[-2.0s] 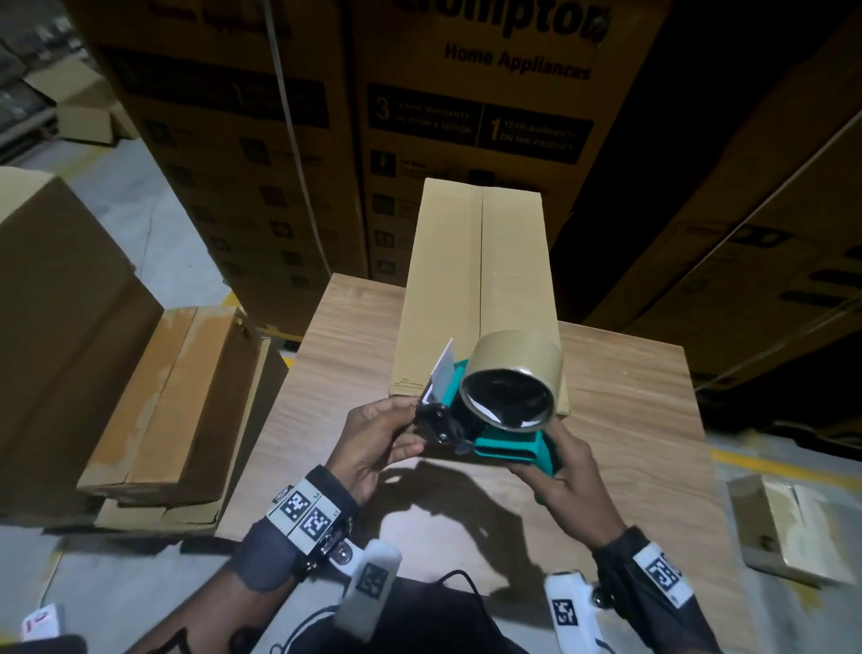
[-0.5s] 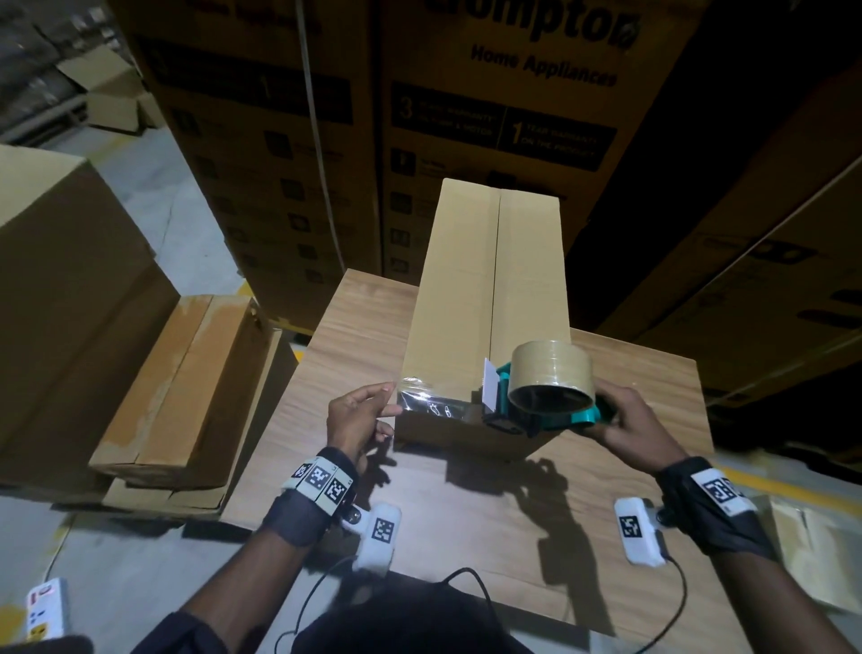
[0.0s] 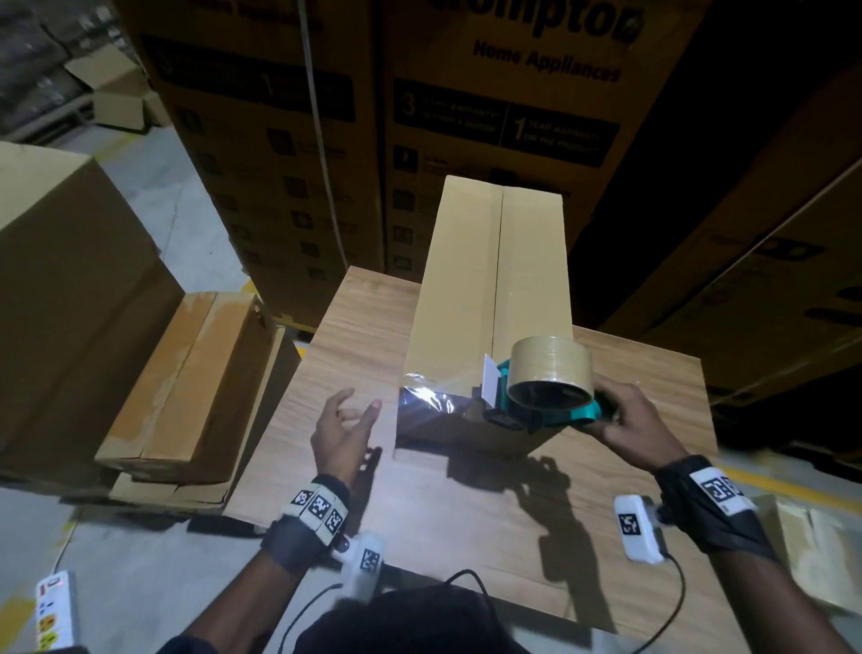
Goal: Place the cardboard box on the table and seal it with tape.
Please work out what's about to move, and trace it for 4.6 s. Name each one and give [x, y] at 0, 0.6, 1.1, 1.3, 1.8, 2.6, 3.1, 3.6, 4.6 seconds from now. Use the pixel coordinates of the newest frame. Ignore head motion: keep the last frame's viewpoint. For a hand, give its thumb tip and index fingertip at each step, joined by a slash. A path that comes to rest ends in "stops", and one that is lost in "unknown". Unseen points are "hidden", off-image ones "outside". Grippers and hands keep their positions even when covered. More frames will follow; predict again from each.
long tan cardboard box: [494, 294] [494, 294] [487, 299] [477, 301] [477, 299] [477, 300] [478, 299] [481, 300] [488, 300]
teal tape dispenser with tape roll: [539, 390] [543, 392] [491, 392] [450, 383] [449, 378] [529, 423] [535, 422] [661, 473] [550, 468]
left hand: [381, 405]/[357, 393] [424, 421]/[401, 368] [373, 387]/[375, 349] [351, 376]/[360, 340] [373, 405]/[390, 362] [381, 402]/[398, 359] [431, 437]/[463, 397] [454, 427]/[468, 393] [436, 451]/[510, 417]
right hand: [573, 426]/[557, 384] [574, 428]/[558, 386] [522, 435]/[508, 396] [484, 429]/[473, 400] [490, 424]/[470, 396] [577, 477]/[557, 442] [578, 476]/[561, 445] [701, 527]/[673, 481] [574, 513]/[560, 477]

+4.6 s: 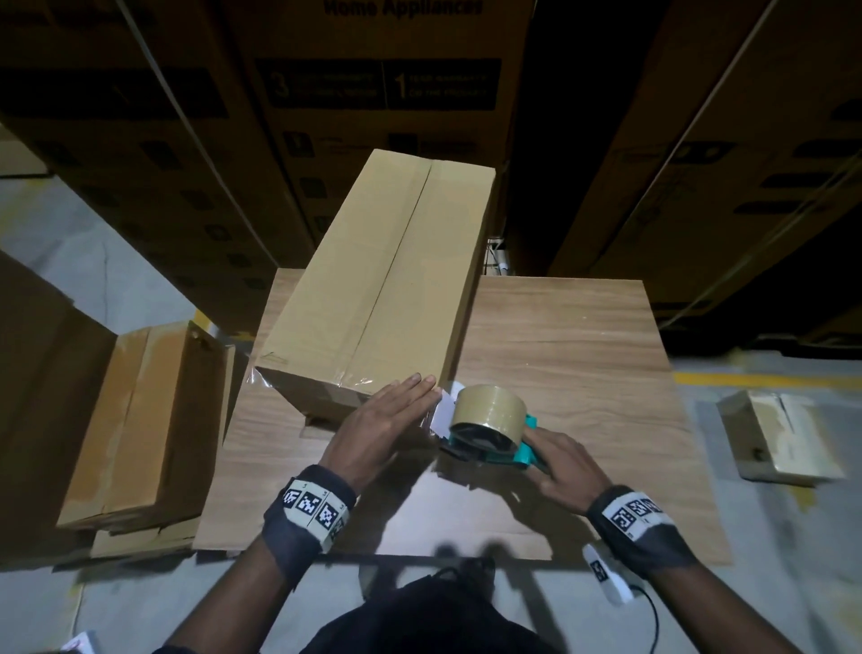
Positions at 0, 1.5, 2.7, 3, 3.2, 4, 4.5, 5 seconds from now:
long tan cardboard box: [389, 276] [387, 278] [407, 269] [403, 269] [402, 271] [412, 295] [419, 297] [420, 295]
teal tape dispenser with tape roll: [486, 427] [474, 443] [567, 446] [544, 449] [478, 508] stops
left hand: [374, 438]/[435, 388] [377, 439]/[430, 391] [459, 415]/[495, 360] [355, 377]/[344, 339] [304, 372]/[286, 344] [289, 388]/[318, 374] [320, 435]/[341, 376] [310, 419]/[342, 381]
right hand: [521, 464]/[501, 433] [519, 492]/[511, 463] [544, 476]/[548, 476] [560, 444]/[591, 441] [525, 380]/[516, 365] [507, 408]/[504, 405] [515, 435]/[484, 373] [508, 439]/[481, 371]

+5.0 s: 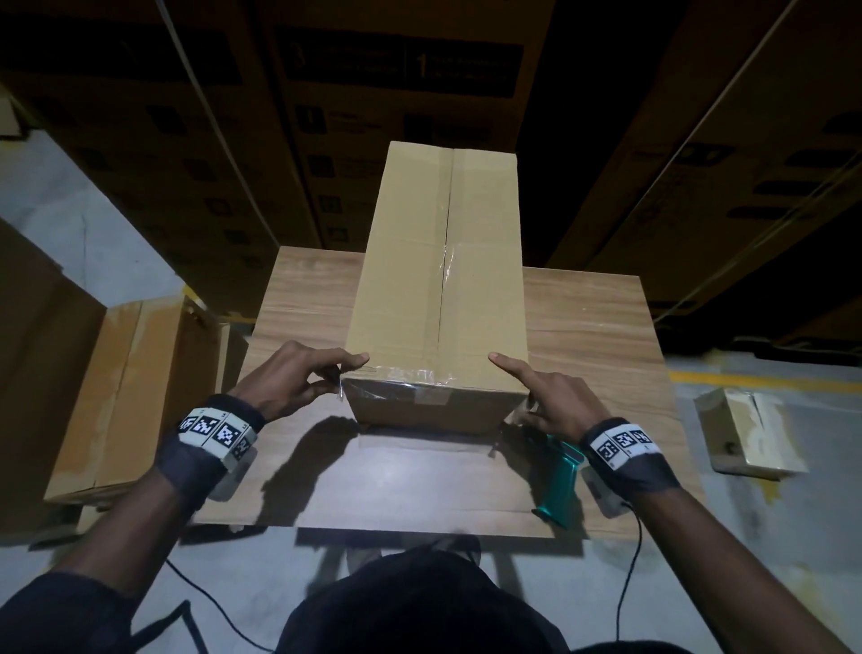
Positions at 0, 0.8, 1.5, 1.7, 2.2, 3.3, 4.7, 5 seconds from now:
long tan cardboard box: [443, 272] [444, 268] [443, 270] [442, 269] [442, 268] [441, 271] [392, 283] [393, 279]
left hand: [327, 391]/[362, 355] [349, 397]/[359, 366] [346, 391]/[356, 361] [359, 414]/[374, 381] [422, 393]/[420, 387] [386, 390]/[364, 359] [468, 417]/[478, 380] [345, 359]/[347, 298]
right hand: [519, 418]/[497, 351] [505, 419]/[496, 356] [507, 407]/[502, 354] [513, 416]/[513, 377] [435, 388]/[442, 382] [476, 406]/[479, 378] [564, 321]/[556, 278] [471, 383]/[494, 315]

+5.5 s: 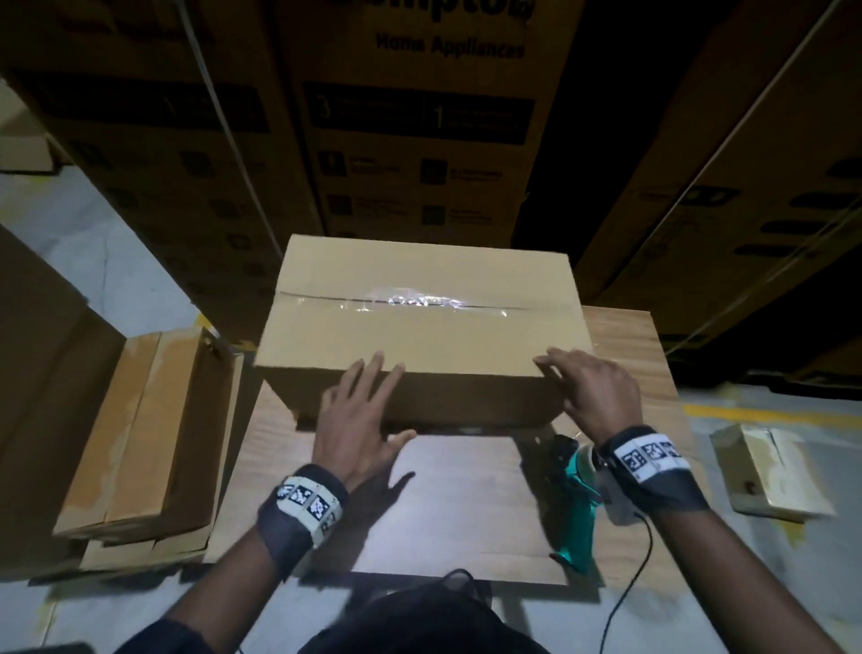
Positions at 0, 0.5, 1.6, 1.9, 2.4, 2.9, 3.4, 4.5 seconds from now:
long tan cardboard box: [424, 321] [461, 324] [491, 314] [493, 311] [455, 305] [455, 305] [459, 305] [485, 323]
teal tape dispenser with tape roll: [582, 479] [582, 479] [582, 479] [582, 479] [582, 479] [582, 479] [609, 484] [690, 414]
left hand: [416, 436]/[399, 368] [439, 423]/[429, 357] [405, 400]/[418, 375] [407, 404]/[414, 386] [464, 424]/[443, 396] [458, 431]/[425, 355] [480, 420]/[434, 349] [469, 450]/[460, 399]
right hand: [567, 402]/[543, 358] [543, 371]/[540, 334] [441, 420]/[461, 370] [460, 429]/[455, 390] [468, 422]/[484, 403] [471, 436]/[485, 399] [576, 497]/[619, 481] [611, 441]/[632, 421]

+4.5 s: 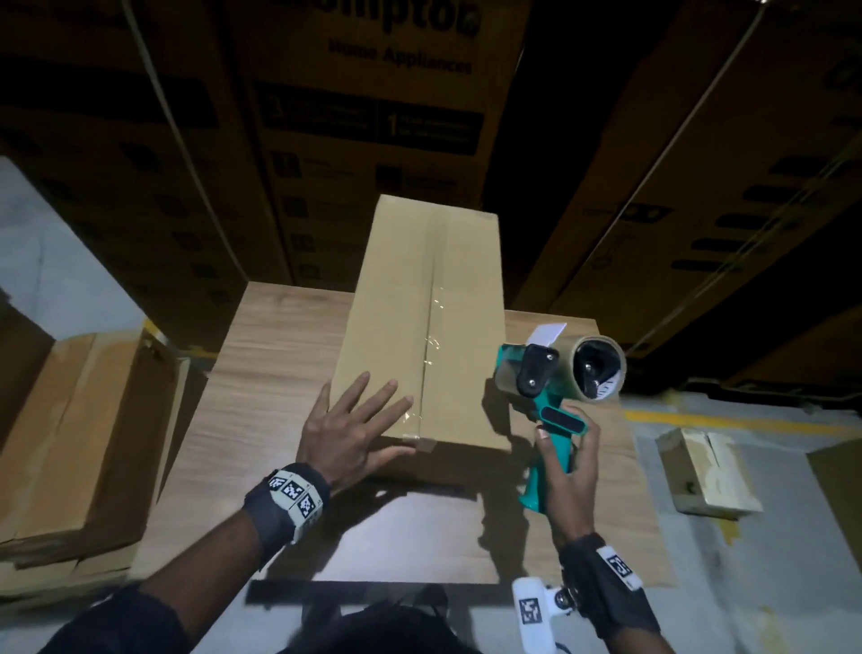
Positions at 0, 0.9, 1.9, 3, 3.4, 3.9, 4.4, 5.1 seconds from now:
teal tape dispenser with tape roll: [559, 384] [395, 389] [373, 413] [408, 403] [413, 401] [410, 402] [410, 405] [418, 409]
left hand: [410, 448]/[403, 399] [316, 361]/[377, 405] [337, 440]/[346, 434] [288, 379]/[292, 389] [286, 377]/[290, 386] [295, 385]/[296, 395] [308, 396]/[309, 406] [341, 443]/[307, 389]
right hand: [543, 437]/[563, 417] [448, 454]/[455, 417] [433, 472]/[435, 443] [472, 456]/[466, 427] stops

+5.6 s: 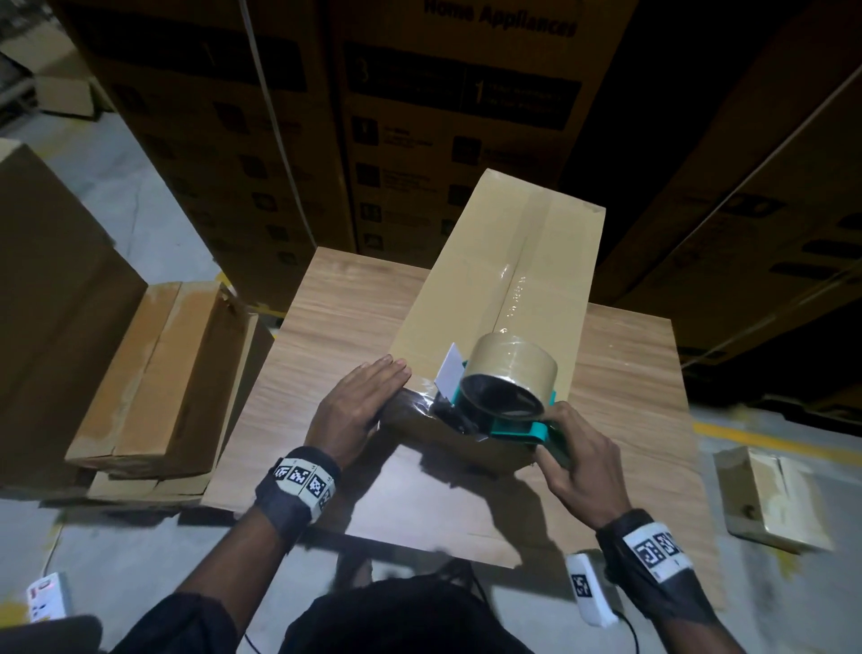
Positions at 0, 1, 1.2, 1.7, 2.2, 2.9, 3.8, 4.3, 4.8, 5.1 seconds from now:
long tan cardboard box: [506, 297] [510, 305] [508, 305] [499, 298] [471, 281] [467, 288] [469, 287] [471, 284] [480, 287] [514, 293]
teal tape dispenser with tape roll: [498, 392] [580, 442] [580, 441] [558, 433] [470, 389] [588, 464] [509, 455] [508, 449] [572, 481] [600, 485]
left hand: [360, 412]/[401, 370] [397, 413]/[409, 376] [442, 430]/[451, 394] [438, 423]/[472, 395] [425, 399]/[424, 384] [430, 395]/[442, 372] [422, 399]/[439, 372] [423, 399]/[439, 372] [463, 416]/[478, 380] [548, 451]/[553, 388]
right hand: [541, 452]/[533, 420] [617, 493]/[619, 466] [620, 491]/[619, 466] [598, 488]/[597, 462] [510, 465]/[502, 421] [639, 542]/[628, 500] [541, 516]/[530, 481] [528, 510]/[525, 472] [560, 522]/[575, 505] [574, 501]/[583, 501]

